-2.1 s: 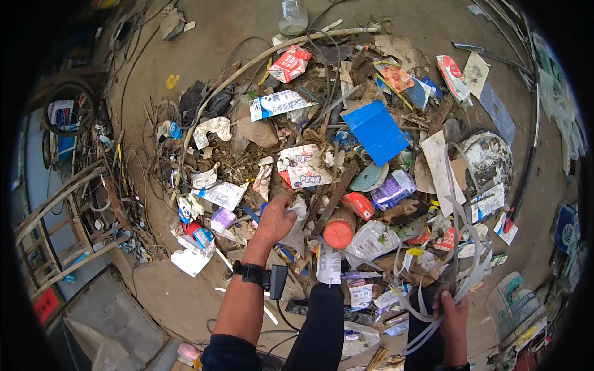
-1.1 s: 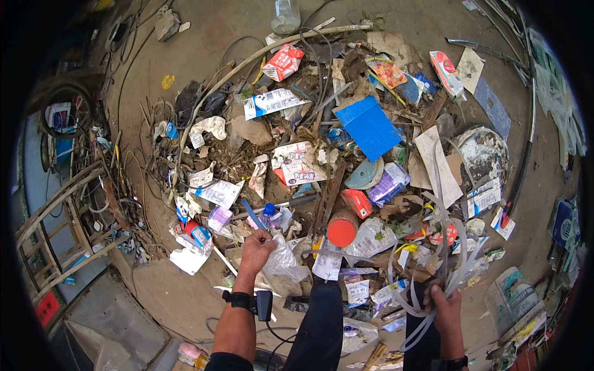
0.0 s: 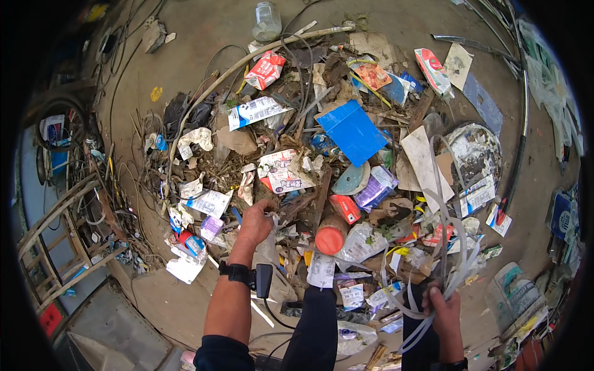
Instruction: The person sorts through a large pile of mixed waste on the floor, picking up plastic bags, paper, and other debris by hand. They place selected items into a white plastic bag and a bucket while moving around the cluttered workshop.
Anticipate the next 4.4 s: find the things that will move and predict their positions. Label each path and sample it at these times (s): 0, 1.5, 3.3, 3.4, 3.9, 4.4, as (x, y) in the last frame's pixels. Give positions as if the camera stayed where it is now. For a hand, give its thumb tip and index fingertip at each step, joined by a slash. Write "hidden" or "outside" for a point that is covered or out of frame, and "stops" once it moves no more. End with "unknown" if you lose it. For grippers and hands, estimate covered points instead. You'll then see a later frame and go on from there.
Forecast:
bundle of translucent plastic straps: (445, 263) (451, 263) (437, 268) (433, 270) (452, 261) (451, 257)
crumpled translucent white plastic bag: (268, 243) (300, 250) (403, 302) (405, 305) (417, 304) (420, 305)
left hand: (270, 222)/(272, 210) (289, 234)/(281, 221) (397, 299)/(397, 286) (398, 301)/(401, 289) (312, 232)/(304, 227) (290, 228)/(284, 217)
right hand: (433, 289)/(430, 287) (437, 290)/(433, 287) (406, 303)/(406, 286) (408, 304)/(405, 290) (425, 295)/(425, 285) (428, 298)/(429, 286)

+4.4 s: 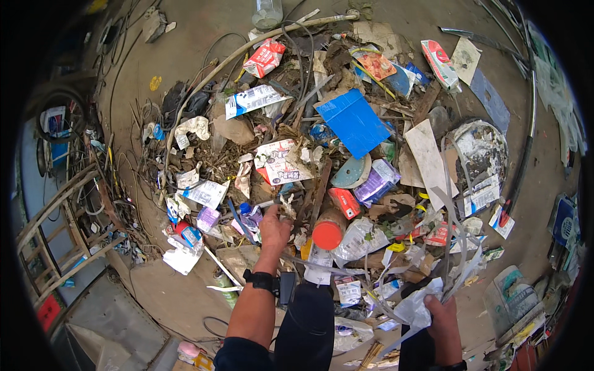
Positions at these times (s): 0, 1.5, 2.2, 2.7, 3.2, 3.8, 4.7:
bundle of translucent plastic straps: (453, 258) (449, 259) (444, 259) (458, 261) (454, 256) (449, 260) (438, 262)
crumpled translucent white plastic bag: (418, 306) (407, 309) (412, 320) (422, 316) (419, 314) (413, 316) (402, 319)
flattened white carton with red and orange print: (282, 161) (282, 161) (282, 161) (275, 156) (276, 163) (285, 166) (269, 218)
crumpled dirty white paper wad: (287, 206) (265, 239) hidden hidden hidden hidden hidden
left hand: (287, 221)/(281, 209) (263, 232)/(261, 223) (402, 305)/(414, 283) (294, 161)/(281, 154) (255, 178)/(256, 174) (256, 189)/(253, 189) (253, 262)/(252, 262)
right hand: (426, 299)/(429, 287) (417, 306)/(418, 287) (418, 307)/(415, 284) (428, 304)/(433, 295) (425, 303)/(431, 293) (420, 302)/(427, 294) (409, 305)/(412, 291)

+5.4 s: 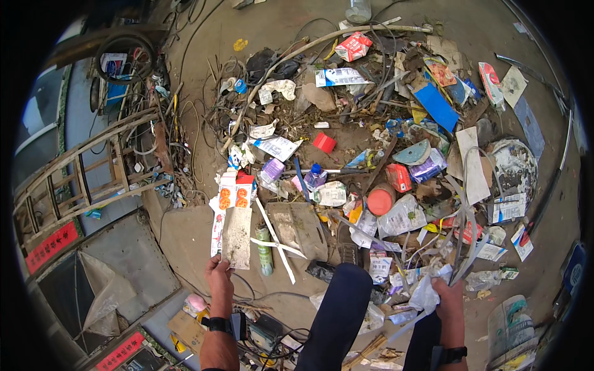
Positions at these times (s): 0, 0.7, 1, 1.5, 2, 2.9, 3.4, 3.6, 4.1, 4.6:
bundle of translucent plastic straps: (464, 249) (462, 241) (461, 244) (461, 246) (463, 248) (501, 261) stops
crumpled translucent white plastic bag: (427, 293) (424, 292) (423, 293) (421, 294) (421, 291) (454, 288) (455, 285) (458, 286) (463, 288) (459, 292)
flattened white carton with red and orange print: (233, 218) (235, 235) (235, 241) (238, 235) (244, 251) (407, 246) stops
long off-white cardboard sheet: (472, 165) (472, 165) (472, 165) (472, 165) (472, 165) (470, 165) (412, 168) (438, 181) (458, 197) (462, 195)
left hand: (226, 261)/(222, 255) (226, 269)/(225, 265) (225, 271)/(224, 267) (222, 268)/(222, 263) (213, 269)/(209, 261) (459, 161)/(452, 158) (391, 157)/(386, 150) (420, 171)/(416, 167) (444, 186)/(443, 182) (447, 181)/(446, 174)
right hand: (435, 281)/(439, 270) (433, 280)/(438, 268) (433, 281)/(439, 268) (431, 281)/(436, 268) (429, 281)/(430, 277) (467, 283)/(465, 279) (469, 280)/(468, 277) (472, 280)/(471, 275) stops

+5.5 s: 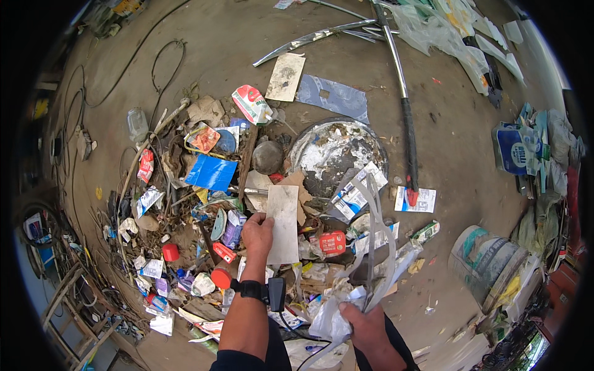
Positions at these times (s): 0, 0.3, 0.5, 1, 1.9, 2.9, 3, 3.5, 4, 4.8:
bundle of translucent plastic straps: (376, 258) (378, 258) (370, 255) (349, 264) (348, 271) (369, 261) (369, 263) (363, 261) stops
crumpled translucent white plastic bag: (330, 317) (334, 315) (336, 323) (339, 335) (337, 336) (334, 319) (333, 320) (328, 322) stops
long off-white cardboard sheet: (282, 224) (269, 283) (271, 306) (267, 365) (281, 337) (266, 275) (228, 289) (220, 305) (252, 283) (195, 278)
dirty beige cardboard piece: (258, 190) (257, 231) (269, 275) (289, 323) (297, 310) hidden hidden hidden hidden hidden
torn brown cardboard scrap: (255, 244) (255, 244) (255, 244) (255, 244) (255, 244) (255, 244) (261, 263) (239, 268) (249, 261) (178, 270)
left hand: (269, 221)/(266, 219) (255, 277)/(252, 272) (252, 311)/(253, 305) (266, 352)/(272, 347) (278, 321)/(276, 316) (260, 270)/(263, 267) (261, 289)/(266, 284) (246, 302)/(255, 294) (239, 277)/(242, 271) (184, 296)/(186, 288)
right hand: (342, 304)/(344, 298) (346, 302)/(347, 294) (343, 306)/(342, 293) (336, 321)/(326, 301) (334, 321)/(325, 301) (343, 306)/(345, 292) (342, 306)/(345, 293) (338, 307)/(341, 290) (337, 308)/(339, 296) (336, 310)/(337, 299)

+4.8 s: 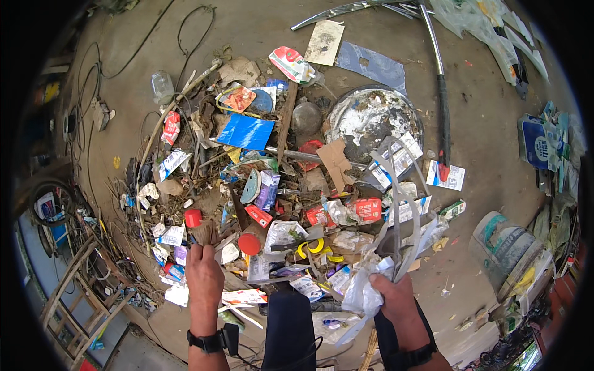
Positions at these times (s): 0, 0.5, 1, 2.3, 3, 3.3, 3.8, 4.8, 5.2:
bundle of translucent plastic straps: (401, 232) (409, 227) (410, 220) (368, 223) (400, 273) hidden hidden hidden hidden
crumpled translucent white plastic bag: (363, 291) (368, 287) (373, 290) (364, 282) (365, 342) outside hidden hidden hidden
long off-white cardboard sheet: (223, 243) (326, 189) (340, 184) (276, 335) (251, 321) stops
torn brown cardboard scrap: (206, 233) (303, 159) (319, 166) (244, 322) (236, 312) stops
left hand: (210, 262)/(212, 253) (319, 175)/(312, 156) (331, 171)/(323, 160) (242, 340)/(237, 331) (243, 345)/(238, 336) outside/(276, 350) unknown
right hand: (373, 277)/(373, 267) (380, 273)/(381, 265) (383, 272)/(383, 265) (360, 274)/(370, 246) (359, 345)/(373, 295) outside unknown

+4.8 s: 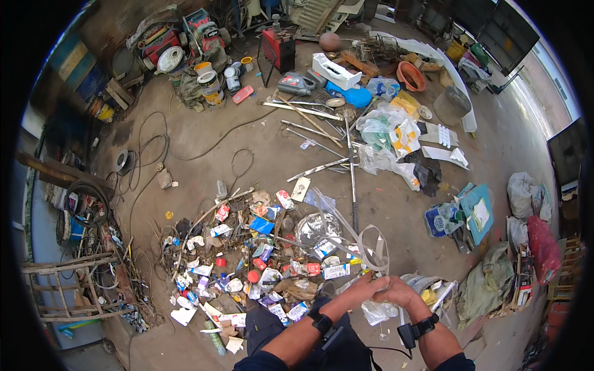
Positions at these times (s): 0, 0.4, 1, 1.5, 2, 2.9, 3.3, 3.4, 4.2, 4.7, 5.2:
bundle of translucent plastic straps: (375, 255) (398, 241) (370, 132) (317, 80) (260, 69) (115, 133) (90, 182) (87, 190) (114, 239) (147, 235) (143, 238)
crumpled translucent white plastic bag: (379, 310) (406, 288) (406, 150) (349, 78) (287, 55) (129, 113) (106, 166) (104, 175) (129, 219) (156, 218) (154, 223)
left hand: (387, 277)/(382, 276) (389, 265)/(381, 257) (264, 211)/(260, 209) (216, 223)/(213, 226) (243, 247)/(244, 255) (211, 202)/(216, 206) (196, 184)/(204, 189) (191, 179)/(199, 184) (182, 216)/(186, 218) (205, 236)/(205, 242) (203, 250)/(205, 252)
right hand: (374, 296)/(375, 289) (406, 275)/(406, 263) (398, 142)/(397, 133) (342, 74)/(338, 70) (276, 56)/(275, 54) (123, 118)/(121, 121) (101, 169)/(100, 173) (99, 179)/(99, 182) (125, 224)/(126, 226) (154, 221)/(155, 224) (152, 227)/(153, 229)

